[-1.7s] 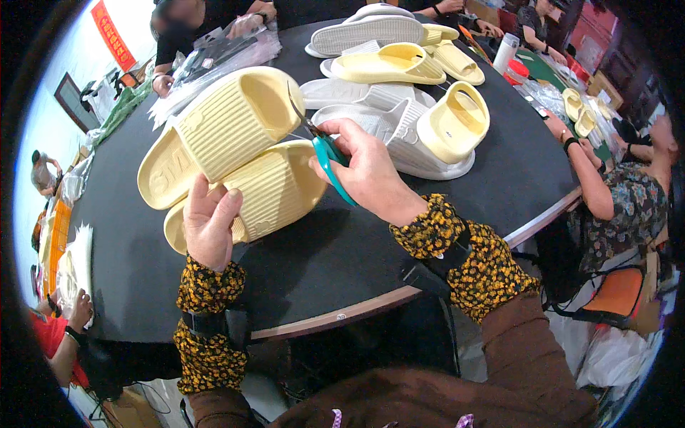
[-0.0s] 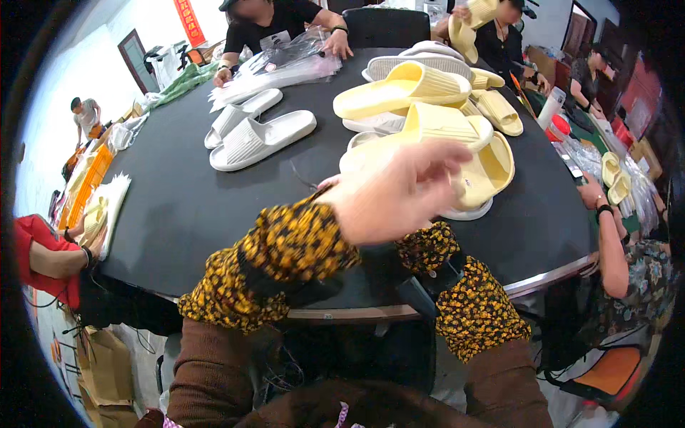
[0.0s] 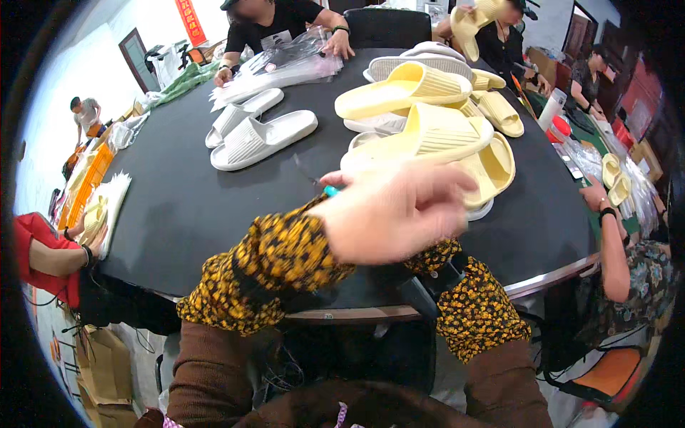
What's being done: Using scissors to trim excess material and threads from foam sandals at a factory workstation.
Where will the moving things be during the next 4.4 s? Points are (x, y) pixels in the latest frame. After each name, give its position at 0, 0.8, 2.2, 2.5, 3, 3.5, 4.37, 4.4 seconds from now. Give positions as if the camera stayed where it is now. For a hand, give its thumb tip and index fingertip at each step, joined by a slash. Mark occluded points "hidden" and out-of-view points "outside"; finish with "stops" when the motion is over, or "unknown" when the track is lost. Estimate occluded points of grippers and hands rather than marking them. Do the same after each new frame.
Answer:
teal-handled scissors: (325, 188) (369, 156) (351, 170) (346, 177) (344, 177) (360, 154) (348, 169) (348, 169)
light grey foam sandal: (263, 140) (263, 140) (263, 140) (263, 140) (265, 136) (306, 205) stops
left hand: (452, 220)/(463, 195) outside outside (320, 259)/(318, 252) (241, 146)/(233, 141) (333, 206)/(339, 192) (280, 222)/(279, 216) (280, 223)/(278, 217)
right hand: (333, 198)/(326, 171) (361, 154)/(371, 138) (340, 180)/(348, 157) (339, 187)/(345, 164) (337, 190)/(344, 167) (348, 160)/(353, 142) (338, 180)/(343, 163) (338, 180)/(343, 163)

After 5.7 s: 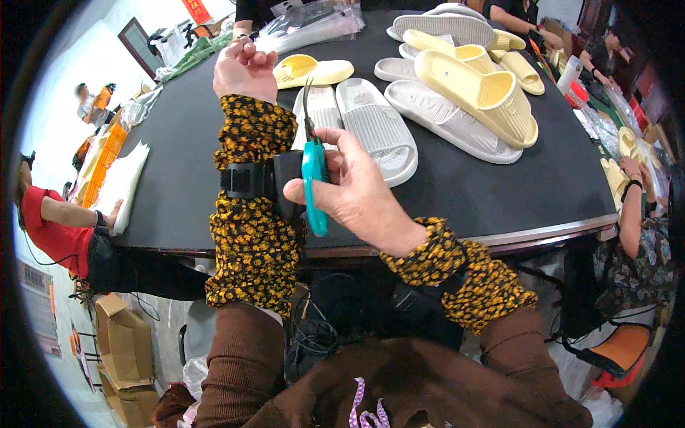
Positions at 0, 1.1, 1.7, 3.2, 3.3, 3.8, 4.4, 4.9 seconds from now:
teal-handled scissors: (314, 163) (334, 171) (341, 201) (322, 202) (320, 204) (347, 178) (329, 184) (485, 93)
left hand: (235, 42)/(243, 41) (297, 43)/(295, 50) (312, 51)/(304, 58) (381, 81)/(378, 76) (383, 84)/(379, 79) (383, 77)/(383, 79) (353, 75)/(358, 77) (435, 256)/(443, 243)
right hand: (288, 190)/(313, 135) (308, 200)/(337, 141) (326, 217)/(337, 160) (318, 210)/(339, 154) (317, 211)/(338, 155) (333, 200)/(346, 144) (314, 208)/(320, 151) (480, 82)/(469, 81)

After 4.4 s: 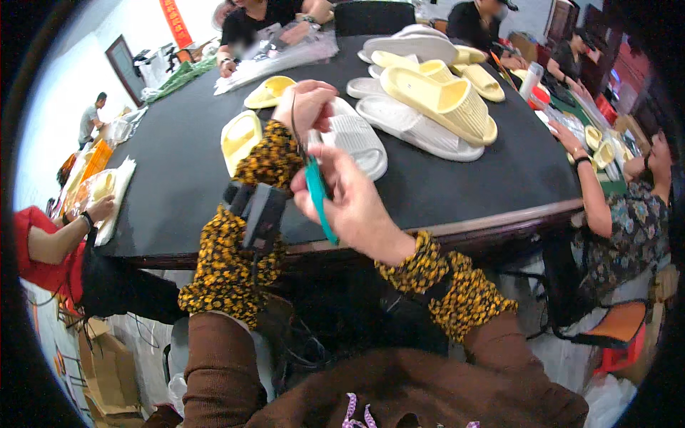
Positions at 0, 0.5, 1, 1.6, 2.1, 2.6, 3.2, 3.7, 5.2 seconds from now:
teal-handled scissors: (314, 179) (443, 94) (485, 48) (408, 27) (326, 69) (339, 75) (368, 76) (355, 109) (357, 101)
thin clear plastic thread: hidden hidden hidden hidden hidden hidden (332, 176) (332, 176) (305, 119)
left hand: (331, 90)/(335, 93) (414, 245)/(421, 235) (477, 242)/(487, 182) (434, 210)/(438, 198) (398, 243)/(405, 230) (395, 229)/(409, 207) (298, 131)/(301, 125) (316, 134)/(315, 124) (290, 119)/(290, 126)
right hand: (301, 200)/(305, 151) (437, 84)/(429, 85) (494, 34)/(475, 31) (412, 9)/(402, 15) (307, 85)/(330, 45) (321, 94)/(338, 50) (357, 75)/(357, 69) (347, 116)/(349, 99) (358, 94)/(341, 101)

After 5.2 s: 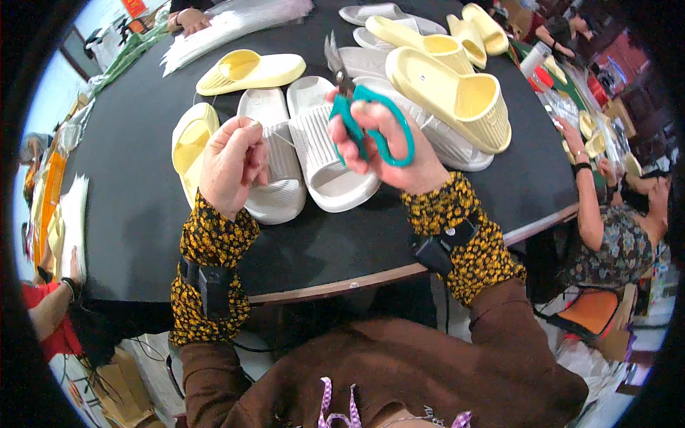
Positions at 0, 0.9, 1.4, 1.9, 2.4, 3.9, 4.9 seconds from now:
teal-handled scissors: (355, 107) (316, 176) (317, 184) (322, 175) (324, 178) (334, 149) (340, 137)
thin clear plastic thread: (278, 132) (264, 118) (266, 122) (267, 124) hidden (181, 287) hidden
left hand: (257, 127)/(258, 138) (244, 113)/(248, 124) (241, 114)/(247, 122) (241, 114)/(245, 125) (244, 115)/(245, 126) (140, 321)/(146, 320) (144, 242)/(133, 222)
right hand: (361, 102)/(329, 101) (318, 161)/(301, 183) (318, 168)/(299, 192) (318, 163)/(299, 180) (317, 166)/(301, 181) (330, 139)/(315, 145) (331, 132)/(319, 134)

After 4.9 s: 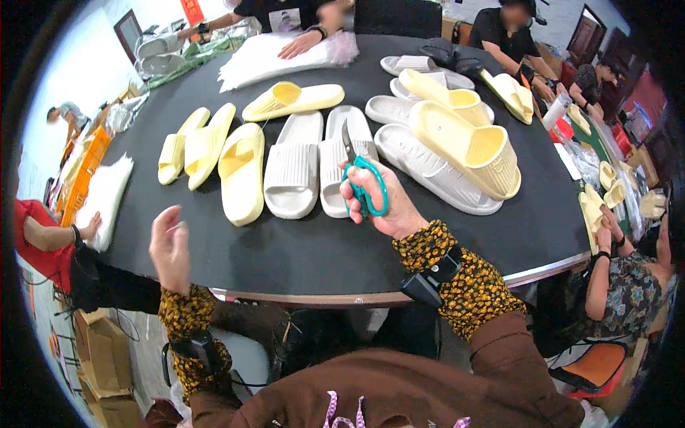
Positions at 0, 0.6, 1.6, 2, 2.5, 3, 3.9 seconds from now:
teal-handled scissors: (360, 173) (378, 158) (393, 143) (398, 143) (392, 146) (363, 159) (346, 186)
light grey foam sandal: (338, 160) (344, 172) (353, 210) (343, 209) (283, 114) (246, 116) (259, 117)
light grey foam sandal: (293, 164) (295, 190) (306, 255) (296, 265) (273, 202) (282, 159) (288, 162)
left hand: (180, 227)/(174, 208) (327, 167)/(324, 150) (335, 240)/(324, 220) (314, 237)/(308, 216) (253, 160)/(255, 136) (267, 141)/(259, 120) (268, 145)/(260, 123)
right hand: (352, 168)/(344, 169) (368, 158)/(366, 152) (384, 141)/(380, 136) (387, 139)/(384, 135) (383, 141)/(379, 136) (352, 163)/(355, 148) (340, 197)/(346, 174)

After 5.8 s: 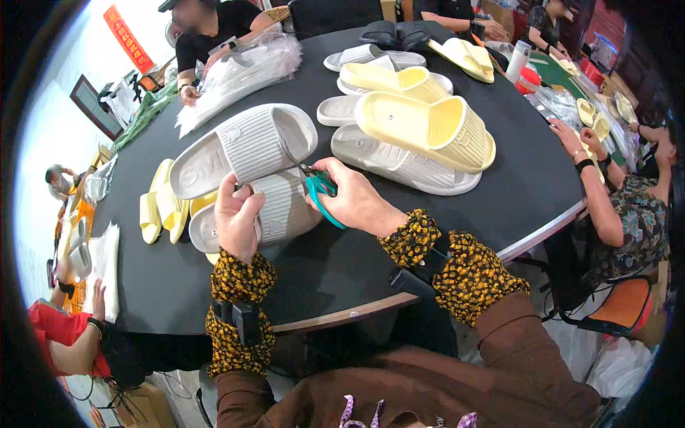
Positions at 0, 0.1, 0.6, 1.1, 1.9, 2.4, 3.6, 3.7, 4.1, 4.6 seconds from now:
teal-handled scissors: (315, 184) (314, 184) (315, 176) (319, 168) (324, 164) (347, 146) (357, 131) (358, 130) (351, 144) (330, 171)
light grey foam sandal: (244, 148) (245, 148) (247, 141) (249, 138) (247, 139) (250, 148) (261, 166) (261, 174) (286, 206) (279, 219)
light grey foam sandal: (268, 210) (267, 210) (268, 205) (271, 204) (271, 207) (272, 211) (205, 243) (192, 244) (218, 282) (229, 267)
left hand: (259, 196)/(245, 168) (260, 197)/(246, 167) (262, 195)/(249, 163) (261, 194)/(254, 166) (262, 196)/(255, 169) (274, 192)/(265, 163) (201, 272)/(203, 246) (201, 273)/(206, 250) (225, 291)/(230, 281) (231, 308)/(189, 268)
right hand: (311, 195)/(317, 170) (310, 196)/(316, 171) (309, 188)/(315, 162) (312, 180)/(321, 150) (314, 175)/(319, 150) (333, 152)/(340, 131) (343, 139)/(347, 115) (343, 142)/(346, 117) (340, 159)/(337, 133) (323, 187)/(319, 162)

